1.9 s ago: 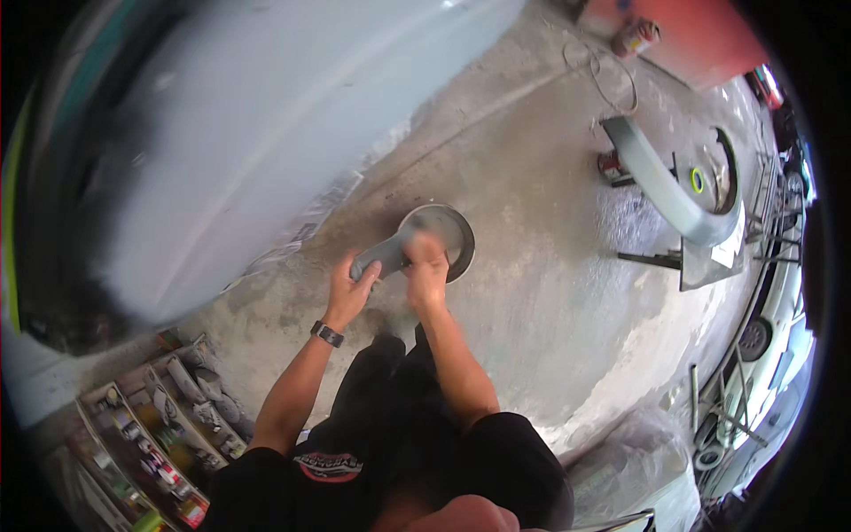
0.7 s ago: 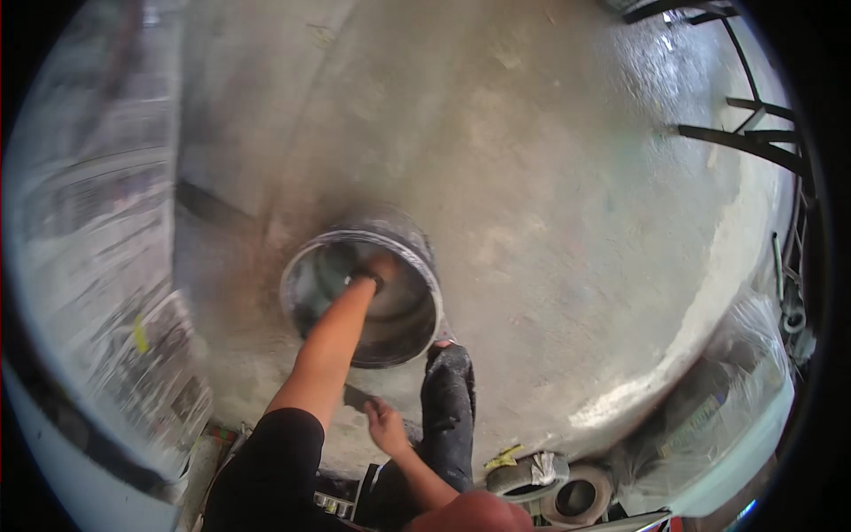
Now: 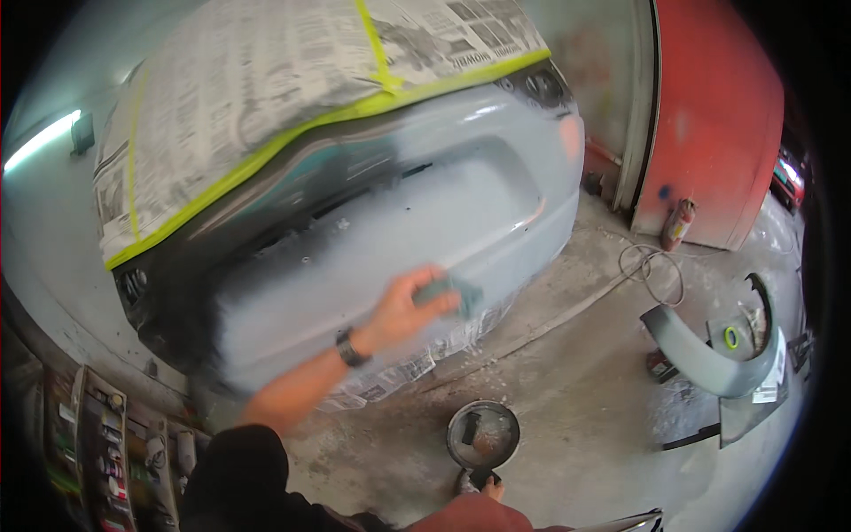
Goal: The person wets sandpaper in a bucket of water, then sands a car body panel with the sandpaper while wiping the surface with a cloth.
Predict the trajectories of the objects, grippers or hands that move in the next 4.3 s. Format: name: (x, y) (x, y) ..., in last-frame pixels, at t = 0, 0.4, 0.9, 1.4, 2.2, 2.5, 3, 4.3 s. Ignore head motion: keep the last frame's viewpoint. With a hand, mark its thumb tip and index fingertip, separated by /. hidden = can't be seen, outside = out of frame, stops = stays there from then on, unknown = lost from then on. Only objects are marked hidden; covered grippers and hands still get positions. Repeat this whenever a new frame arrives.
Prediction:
dark sandpaper wrapped around a sanding block: (483, 477) (524, 479) (517, 479) (252, 223) (295, 199) (303, 201) (319, 185) (329, 278)
light blue cloth: (452, 294) (381, 125) (177, 258) (187, 209) (176, 286) stops
left hand: (456, 300)/(460, 287) (398, 156)/(400, 117) (178, 278)/(172, 246) (197, 214)/(182, 202) (186, 300)/(171, 279) (181, 302)/(168, 281) (182, 301)/(167, 280) (187, 295)/(170, 280)
right hand: (488, 475)/(488, 475) (523, 473)/(517, 473) (521, 469)/(517, 470) (272, 257)/(243, 220) (272, 224)/(290, 174) (298, 208)/(299, 163) (311, 182)/(318, 180) (313, 288)/(316, 265)

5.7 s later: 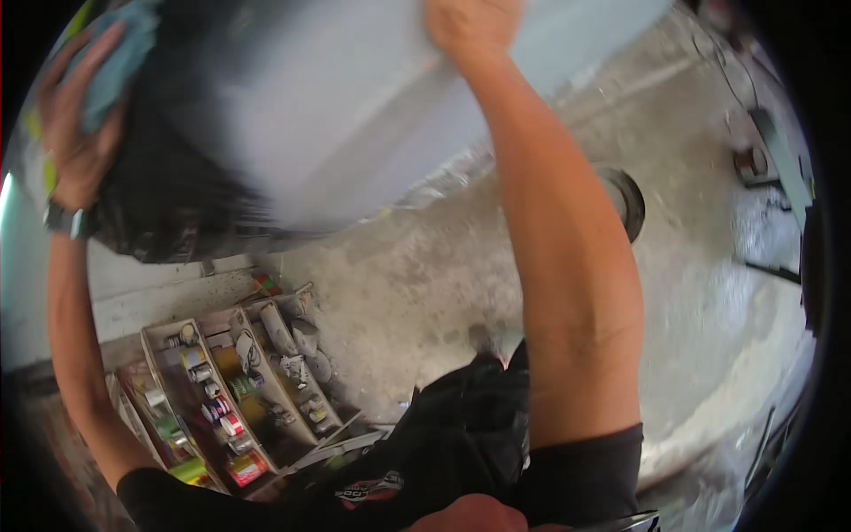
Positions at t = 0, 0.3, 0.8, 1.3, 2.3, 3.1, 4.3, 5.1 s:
dark sandpaper wrapped around a sanding block: hidden (337, 104) (299, 150) (296, 157) (406, 73) (305, 183) (253, 202) (344, 123)
light blue cloth: (114, 60) (115, 71) (115, 92) (115, 81) (114, 77) (107, 81) (106, 94) (106, 91)
left hand: (112, 81)/(114, 30) (106, 100)/(112, 45) (124, 90)/(100, 77) (123, 83)/(99, 70) (123, 83)/(101, 63) (103, 78)/(89, 76) (107, 70)/(80, 76) (120, 64)/(78, 70)
right hand: outside (293, 136)/(311, 85) (266, 164)/(302, 112) (284, 153)/(315, 106) (391, 105)/(401, 52) (281, 200)/(283, 157) (214, 222)/(236, 175) (344, 133)/(342, 96)

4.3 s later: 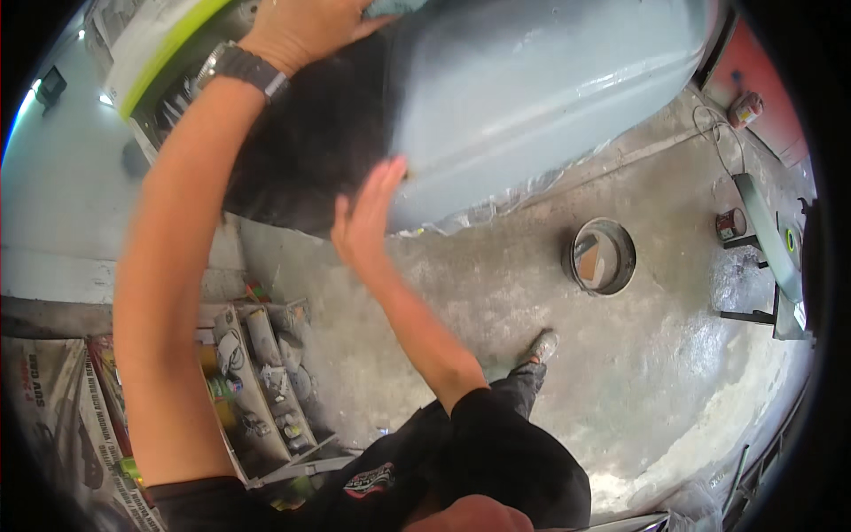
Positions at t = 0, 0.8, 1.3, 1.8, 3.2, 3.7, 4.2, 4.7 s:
dark sandpaper wrapped around a sanding block: (391, 176) (475, 143) (431, 165) (502, 124) (426, 106) (421, 110) (739, 421) hidden
light blue cloth: (390, 7) (389, 4) (388, 2) outside outside outside outside hidden
left hand: outside outside outside (372, 5)/outside (380, 5)/outside outside outside (398, 2)/outside
right hand: (337, 181)/(387, 146) (469, 150)/(484, 122) (408, 175)/(436, 144) (478, 135)/(510, 111) (377, 144)/(406, 100) (373, 149)/(411, 109) (675, 387)/(729, 350) (627, 440)/(651, 400)

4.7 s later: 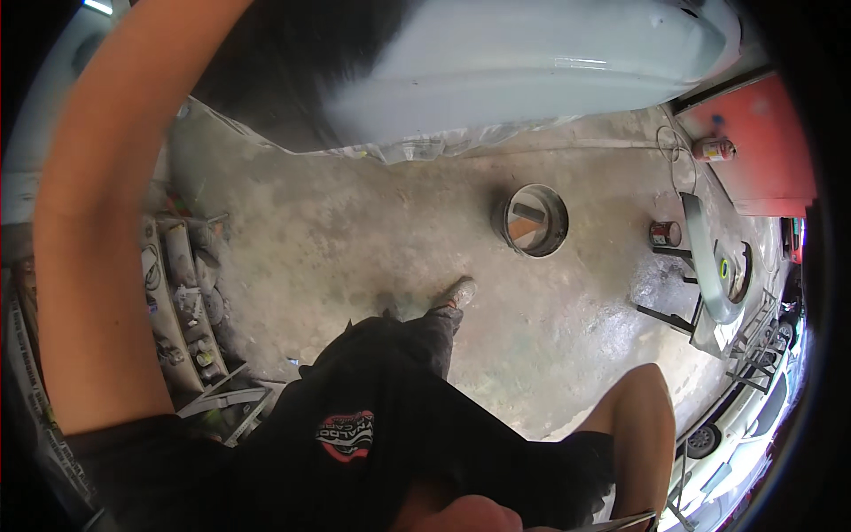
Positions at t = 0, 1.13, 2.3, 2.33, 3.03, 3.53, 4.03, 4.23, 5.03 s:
dark sandpaper wrapped around a sanding block: hidden (678, 366) (394, 69) (382, 77) (426, 62) (418, 47) (475, 3) outside outside
right hand: (584, 367)/(610, 329) (651, 273)/(668, 261) (330, 62)/(388, 36) (326, 83)/(379, 57) (370, 62)/(424, 47) (407, 43)/(459, 25) (433, 12)/outside outside outside

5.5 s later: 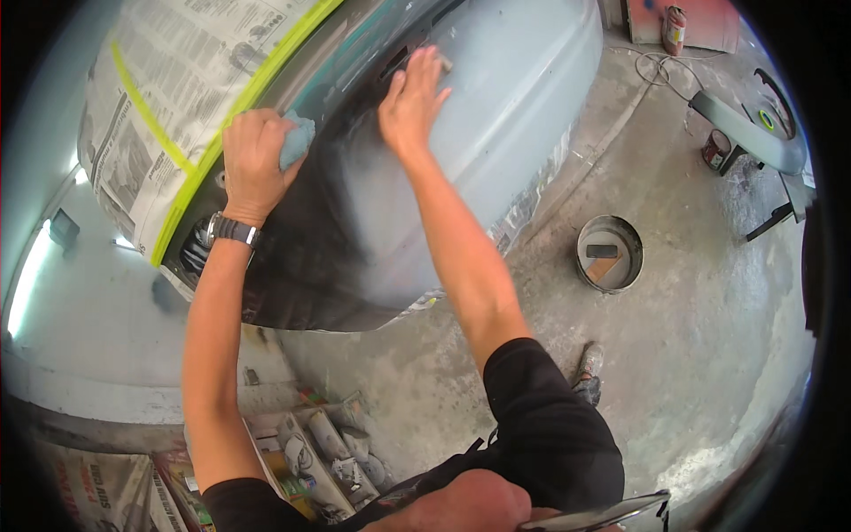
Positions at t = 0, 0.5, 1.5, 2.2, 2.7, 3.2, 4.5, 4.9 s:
dark sandpaper wrapped around a sanding block: (429, 68) (415, 71) (415, 63) (424, 55) (458, 55) (431, 65) (371, 229) (366, 229)
light blue cloth: (294, 140) (289, 144) (292, 143) (402, 32) (363, 76) (269, 176) (289, 161) (286, 162)
left hand: (300, 146)/(292, 125) (298, 143)/(288, 128) (299, 146)/(291, 131) (412, 31)/(397, 21) (365, 83)/(366, 62) (277, 185)/(276, 158) (294, 162)/(285, 144) (291, 162)/(281, 144)
right hand: (390, 84)/(413, 56) (382, 71)/(408, 48) (383, 60)/(413, 43) (393, 58)/(420, 38) (428, 61)/(451, 37) (385, 86)/(413, 56) (342, 265)/(351, 219) (334, 260)/(347, 217)

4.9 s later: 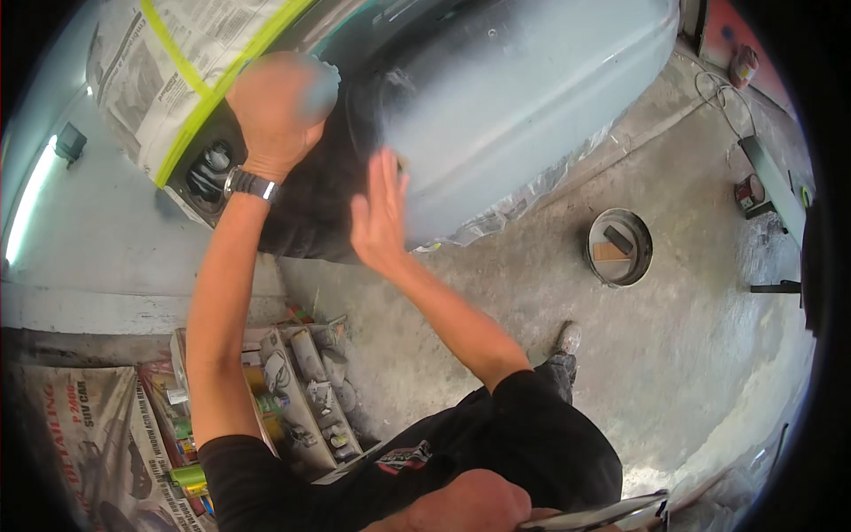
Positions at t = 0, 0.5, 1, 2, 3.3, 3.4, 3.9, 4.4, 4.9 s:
dark sandpaper wrapped around a sanding block: (392, 170) (391, 91) (387, 172) (481, 32) (433, 150) (462, 75) (414, 124) (402, 158) (435, 166)
light blue cloth: (318, 89) (319, 83) (319, 82) (316, 89) (336, 94) (340, 93) stops
left hand: (324, 89)/(316, 69) (328, 85)/(319, 66) (326, 86)/(317, 65) (324, 91)/(319, 68) (337, 88)/(327, 85) (352, 83)/(329, 84) (353, 79)/(335, 83) (331, 76)/(318, 84) (365, 89)/(332, 88)
right hand: (352, 195)/(374, 153) (345, 130)/(373, 83) (352, 200)/(370, 157) (431, 42)/(467, 17) (419, 191)/(412, 151) (437, 111)/(444, 67) (392, 156)/(404, 113) (372, 184)/(393, 147) (416, 193)/(417, 158)

